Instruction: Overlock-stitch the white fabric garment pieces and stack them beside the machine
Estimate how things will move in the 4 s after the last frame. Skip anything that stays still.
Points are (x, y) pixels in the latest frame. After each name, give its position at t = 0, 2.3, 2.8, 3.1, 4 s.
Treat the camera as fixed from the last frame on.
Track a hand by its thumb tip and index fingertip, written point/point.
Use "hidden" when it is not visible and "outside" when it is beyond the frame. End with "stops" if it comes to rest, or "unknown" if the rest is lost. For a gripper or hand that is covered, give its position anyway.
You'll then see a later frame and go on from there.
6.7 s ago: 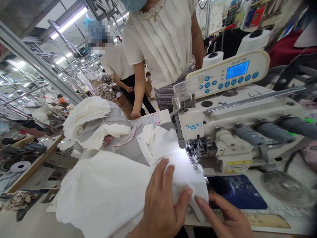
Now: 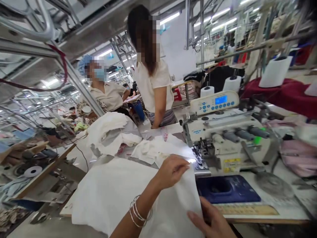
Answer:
white fabric piece: (178, 198) (202, 184) (196, 188) (191, 186) (191, 182)
left hand: (190, 164)/(191, 167) (192, 173)/(199, 163) (166, 178)/(170, 184) (171, 176)/(176, 163) (173, 182)/(169, 174)

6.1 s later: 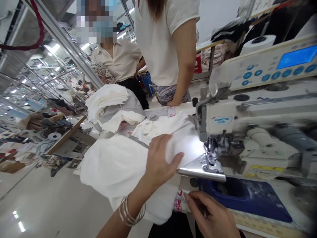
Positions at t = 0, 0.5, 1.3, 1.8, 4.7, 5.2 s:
white fabric piece: (179, 137) (163, 140) (163, 136) (163, 136) hidden hidden
white fabric piece: hidden (148, 191) (157, 187) (185, 201) (186, 162) (180, 142)
left hand: (179, 154)/(171, 138) (125, 138)/(128, 138) (168, 187)/(153, 189) (215, 201)/(205, 202) (173, 140)/(178, 134) (198, 167)/(199, 149)
right hand: (189, 198)/(189, 204) (175, 187)/(174, 192) unknown

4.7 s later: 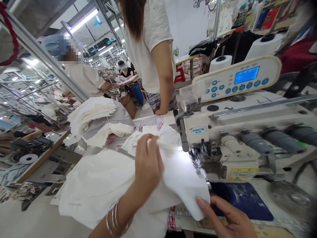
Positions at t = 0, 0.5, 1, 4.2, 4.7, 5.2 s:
white fabric piece: (177, 171) (168, 153) (164, 146) (145, 143) stops
left hand: (160, 152)/(163, 146) (185, 178)/(184, 159) (165, 152)/(163, 143) unknown

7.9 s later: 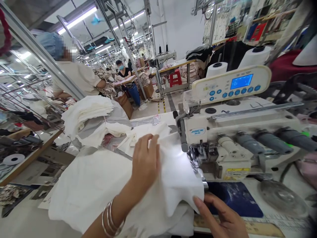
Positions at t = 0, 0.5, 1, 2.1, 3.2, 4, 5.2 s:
white fabric piece: (173, 173) (161, 150) (165, 142) (148, 144) stops
white fabric piece: hidden hidden hidden (173, 235) (187, 213) (178, 201) (179, 180)
left hand: (160, 149)/(162, 145) (183, 181)/(186, 163) (163, 158)/(161, 148) outside/(148, 232) (185, 200)/(186, 179) (156, 192)/(154, 202) (158, 193)/(157, 186)

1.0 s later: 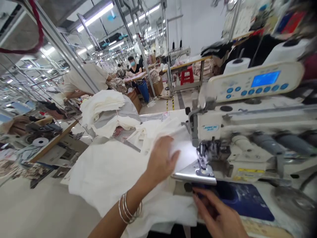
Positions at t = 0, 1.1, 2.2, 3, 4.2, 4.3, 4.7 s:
white fabric piece: (174, 137) (158, 137) stops
white fabric piece: hidden (177, 220) (193, 203) (184, 192) (186, 174) (183, 175) (182, 173)
left hand: (171, 151)/(170, 141) (149, 220)/(153, 215) (191, 191)/(193, 172) (164, 181)/(160, 190) (164, 183)/(164, 176) (158, 184)/(161, 184) (162, 172)/(162, 184)
right hand: (196, 203)/(193, 193) (204, 197)/(208, 203) (207, 189)/(206, 185) (200, 210)/(202, 220) (202, 196)/(200, 204) (202, 198)/(201, 207) (204, 195)/(203, 200)

